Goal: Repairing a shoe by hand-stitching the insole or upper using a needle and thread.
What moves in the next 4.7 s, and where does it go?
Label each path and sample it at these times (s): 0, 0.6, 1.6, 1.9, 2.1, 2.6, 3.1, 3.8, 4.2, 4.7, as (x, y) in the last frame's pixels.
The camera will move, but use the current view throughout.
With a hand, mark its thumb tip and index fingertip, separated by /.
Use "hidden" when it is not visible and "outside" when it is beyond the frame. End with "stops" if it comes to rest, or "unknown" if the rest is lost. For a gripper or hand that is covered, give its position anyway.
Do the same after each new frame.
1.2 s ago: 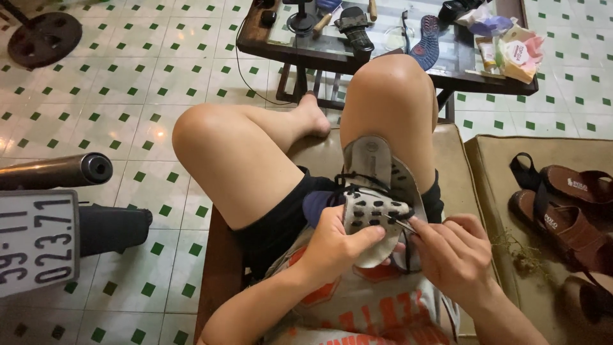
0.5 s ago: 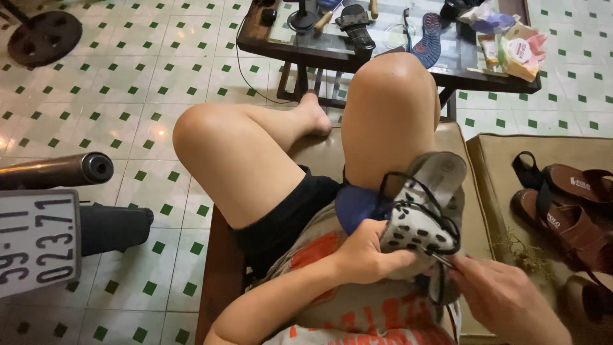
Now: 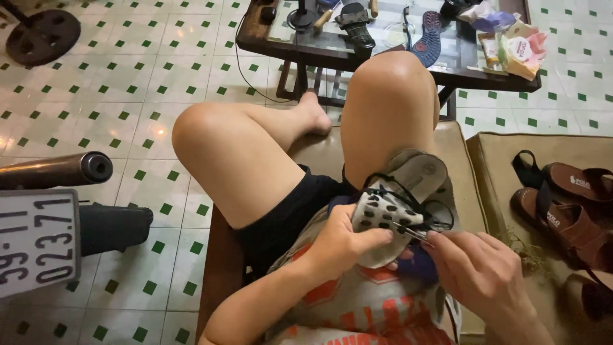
metal tweezers: (415, 233) (425, 241) (433, 246) (432, 249) (431, 247) (413, 235) (419, 242) (421, 242) (423, 248) (416, 243)
right hand: (435, 248)/(431, 235) (443, 251)/(432, 246) (437, 257)/(430, 254) (438, 261)/(430, 258) (431, 258)/(426, 254) (439, 257)/(425, 245) (439, 255)/(422, 250) (416, 258)/(420, 248) (439, 252)/(425, 244) (430, 247)/(431, 251)

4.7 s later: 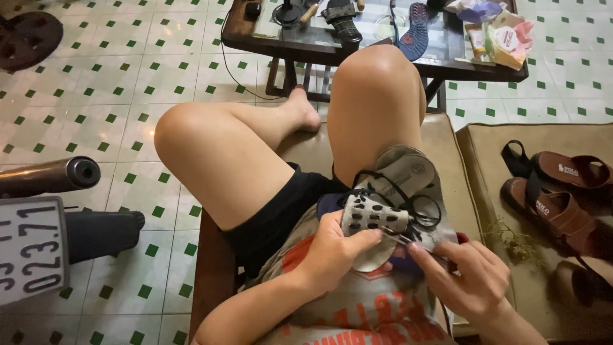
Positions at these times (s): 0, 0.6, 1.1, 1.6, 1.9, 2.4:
metal tweezers: (404, 240) (411, 239) (406, 236) (472, 239) (409, 237) (399, 229)
right hand: (418, 243)/(419, 247) (426, 248)/(415, 233) (429, 246)/(423, 246) (483, 259)/(484, 244) (443, 253)/(426, 249) (431, 251)/(411, 241)

